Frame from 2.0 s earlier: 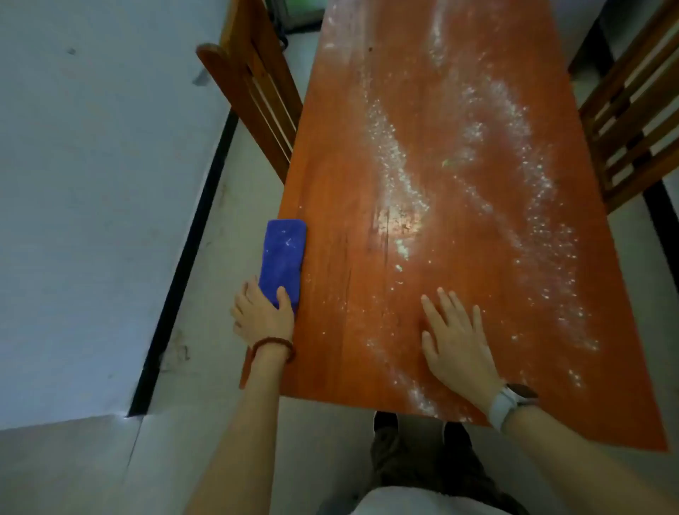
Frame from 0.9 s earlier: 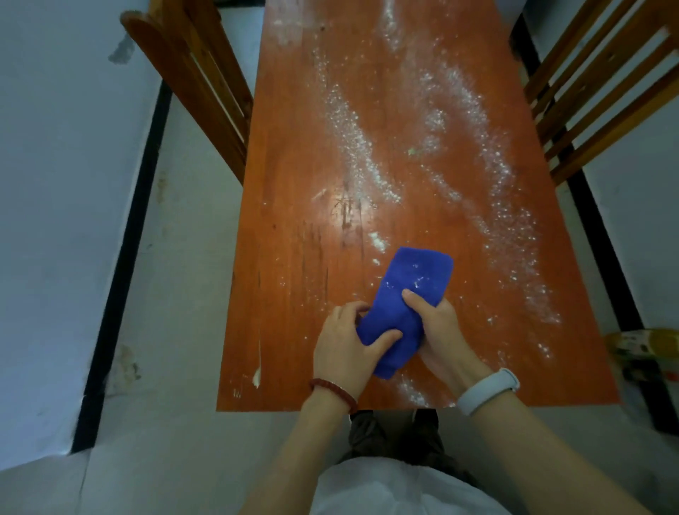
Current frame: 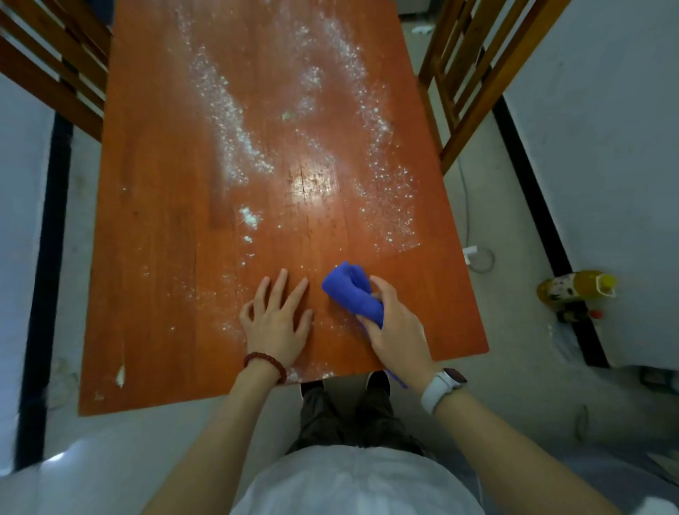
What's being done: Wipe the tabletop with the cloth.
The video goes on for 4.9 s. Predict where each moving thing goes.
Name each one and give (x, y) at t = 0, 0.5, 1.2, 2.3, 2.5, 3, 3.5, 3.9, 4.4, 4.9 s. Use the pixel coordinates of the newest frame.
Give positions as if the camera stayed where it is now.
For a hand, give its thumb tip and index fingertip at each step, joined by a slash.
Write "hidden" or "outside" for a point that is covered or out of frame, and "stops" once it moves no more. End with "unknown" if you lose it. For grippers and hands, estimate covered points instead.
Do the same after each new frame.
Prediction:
blue cleaning cloth: (359, 299) (411, 244) (348, 236) (331, 212) (314, 280) (219, 323) (334, 324) (228, 326) (62, 425) (210, 244)
left hand: (309, 307)/(303, 275) (310, 304)/(303, 273) (279, 251)/(263, 223) (257, 253)/(255, 229) (234, 277)/(230, 252) (173, 343)/(164, 317) (149, 373)/(134, 347) (90, 384)/(70, 359) outside (86, 365)/(74, 337)
right hand: (359, 314)/(369, 277) (405, 279)/(404, 241) (365, 269)/(346, 235) (344, 245)/(327, 216) (331, 293)/(309, 266) (237, 348)/(215, 321) (325, 348)/(332, 311) (232, 334)/(225, 297) (82, 436)/(50, 414) (204, 269)/(203, 231)

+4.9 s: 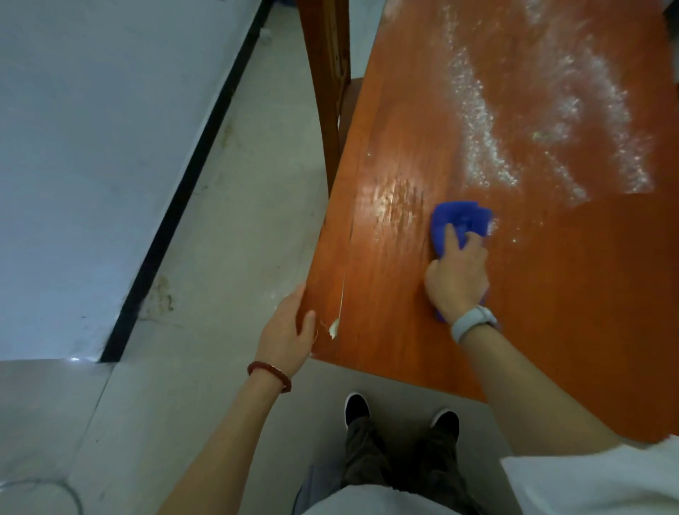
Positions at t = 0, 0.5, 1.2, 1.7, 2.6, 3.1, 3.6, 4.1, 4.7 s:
blue cleaning cloth: (458, 236) (362, 315) (659, 270) (558, 190) (338, 321) (339, 285) (508, 265) outside outside
left hand: (312, 307)/(303, 276) (251, 292)/(246, 271) (451, 258)/(414, 229) (435, 249)/(408, 231) (291, 238)/(290, 225) (266, 266)/(263, 254) (344, 298)/(331, 278) (562, 326)/(532, 300) (672, 281)/(635, 258)
right hand: (443, 258)/(453, 220) (371, 306)/(344, 280) (642, 288)/(665, 262) (564, 207)/(557, 175) (362, 343)/(333, 326) (360, 313)/(335, 294) (518, 280)/(503, 256) outside/(666, 349) outside

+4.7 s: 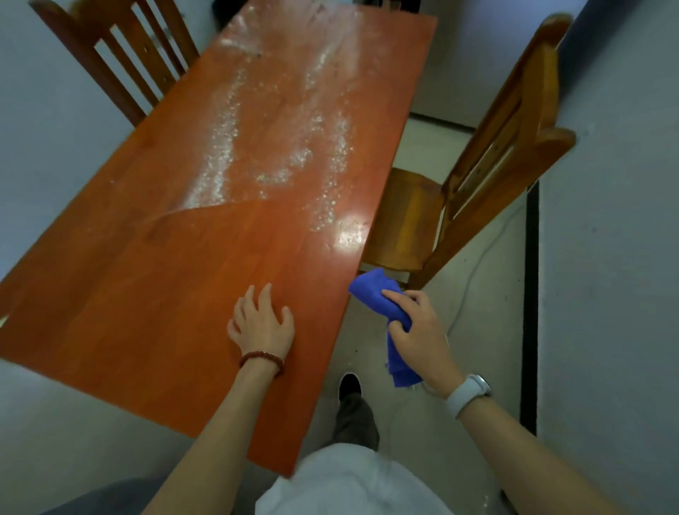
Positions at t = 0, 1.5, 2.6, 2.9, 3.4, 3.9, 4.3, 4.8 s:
blue cleaning cloth: (390, 314) (345, 100) outside (345, 25) (411, 6) (375, 34) (283, 123) (299, 87)
left hand: (284, 305)/(266, 283) (341, 130)/(326, 136) (349, 60)/(336, 57) (348, 60)/(336, 59) (345, 54)/(337, 57) (311, 94)/(293, 88) (243, 209)/(216, 210) (240, 232)/(211, 236)
right hand: (392, 315)/(383, 287) (361, 105)/(343, 106) (419, 4)/outside (357, 39)/(344, 31) (418, 25)/(410, 11) (376, 49)/(370, 36) (298, 134)/(279, 129) (301, 96)/(290, 81)

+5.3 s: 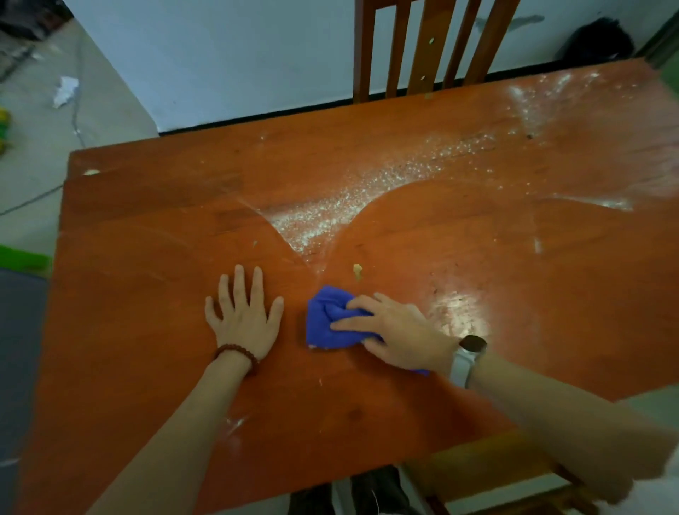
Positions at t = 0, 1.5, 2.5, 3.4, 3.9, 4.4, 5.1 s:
blue cleaning cloth: (342, 320) (172, 483) outside outside outside outside (465, 334)
left hand: (277, 295)/(254, 265) (107, 480)/(109, 451) outside outside outside outside (241, 444)/(223, 412)
right hand: (364, 330)/(332, 318) (196, 488)/(157, 478) outside outside outside outside/(274, 486) (446, 344)/(478, 312)

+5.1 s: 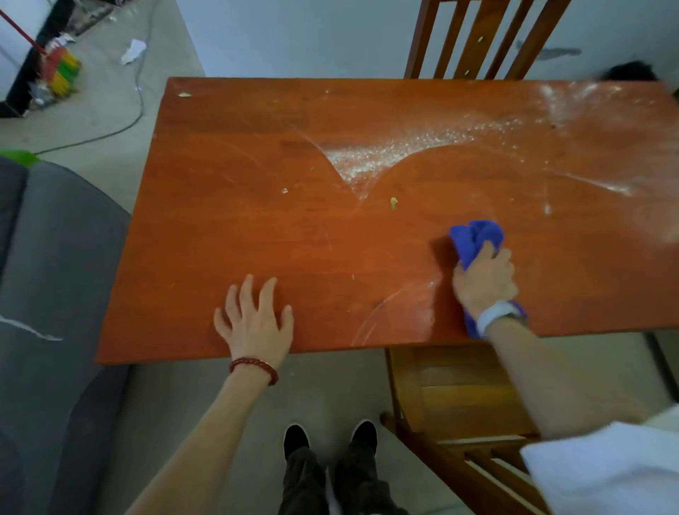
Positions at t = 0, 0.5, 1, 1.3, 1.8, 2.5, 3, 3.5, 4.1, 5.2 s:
blue cleaning cloth: (478, 257) (409, 249) (339, 213) (446, 149) (395, 135) (111, 228) (109, 274) (186, 216) (470, 124) (283, 104)
left hand: (285, 307)/(274, 283) (226, 312)/(222, 290) (208, 242)/(200, 219) (239, 191)/(228, 171) (148, 152)/(138, 143) (60, 197)/(56, 183) (87, 199)/(85, 183) (110, 213)/(109, 197) (285, 160)/(264, 150) (261, 143)/(243, 147)
right hand: (461, 262)/(492, 240) (394, 263)/(414, 227) (328, 229)/(342, 196) (435, 160)/(452, 145) (383, 139)/(403, 124) (121, 244)/(108, 224) (122, 290)/(107, 271) (189, 211)/(175, 200) (463, 134)/(478, 116) (304, 113)/(286, 107)

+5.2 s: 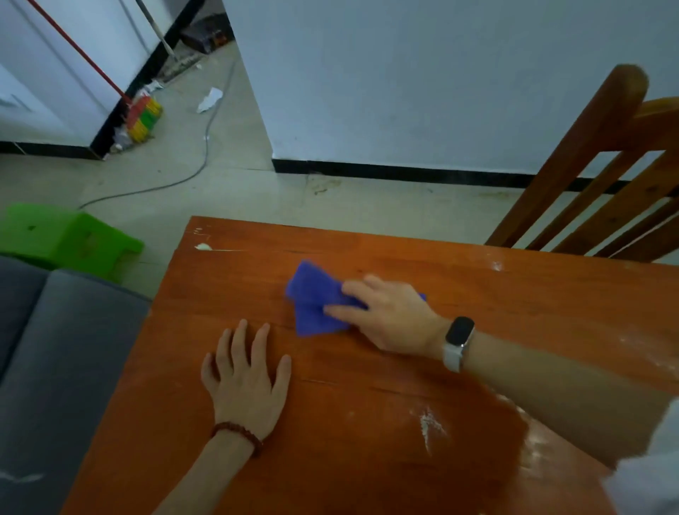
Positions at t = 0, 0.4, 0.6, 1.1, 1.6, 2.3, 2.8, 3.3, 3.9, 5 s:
blue cleaning cloth: (327, 301) (267, 342) (293, 214) (231, 191) (207, 464) (269, 397) (289, 253) (432, 180) (442, 270) (464, 224)
left hand: (286, 356)/(266, 333) (206, 342)/(210, 319) (166, 343)/(140, 316) (105, 349)/(110, 326) (164, 367)/(147, 333) (178, 367)/(167, 338) (197, 335)/(186, 302) (301, 313)/(285, 277) (370, 295)/(349, 259) (381, 303)/(362, 268)
right hand: (355, 317)/(330, 305) (298, 355)/(271, 346) (305, 233)/(289, 210) (232, 207)/(221, 188) (215, 444)/(177, 419) (265, 376)/(250, 376) (289, 239)/(284, 232) (416, 188)/(416, 175) (439, 256)/(425, 234) (464, 220)/(460, 204)

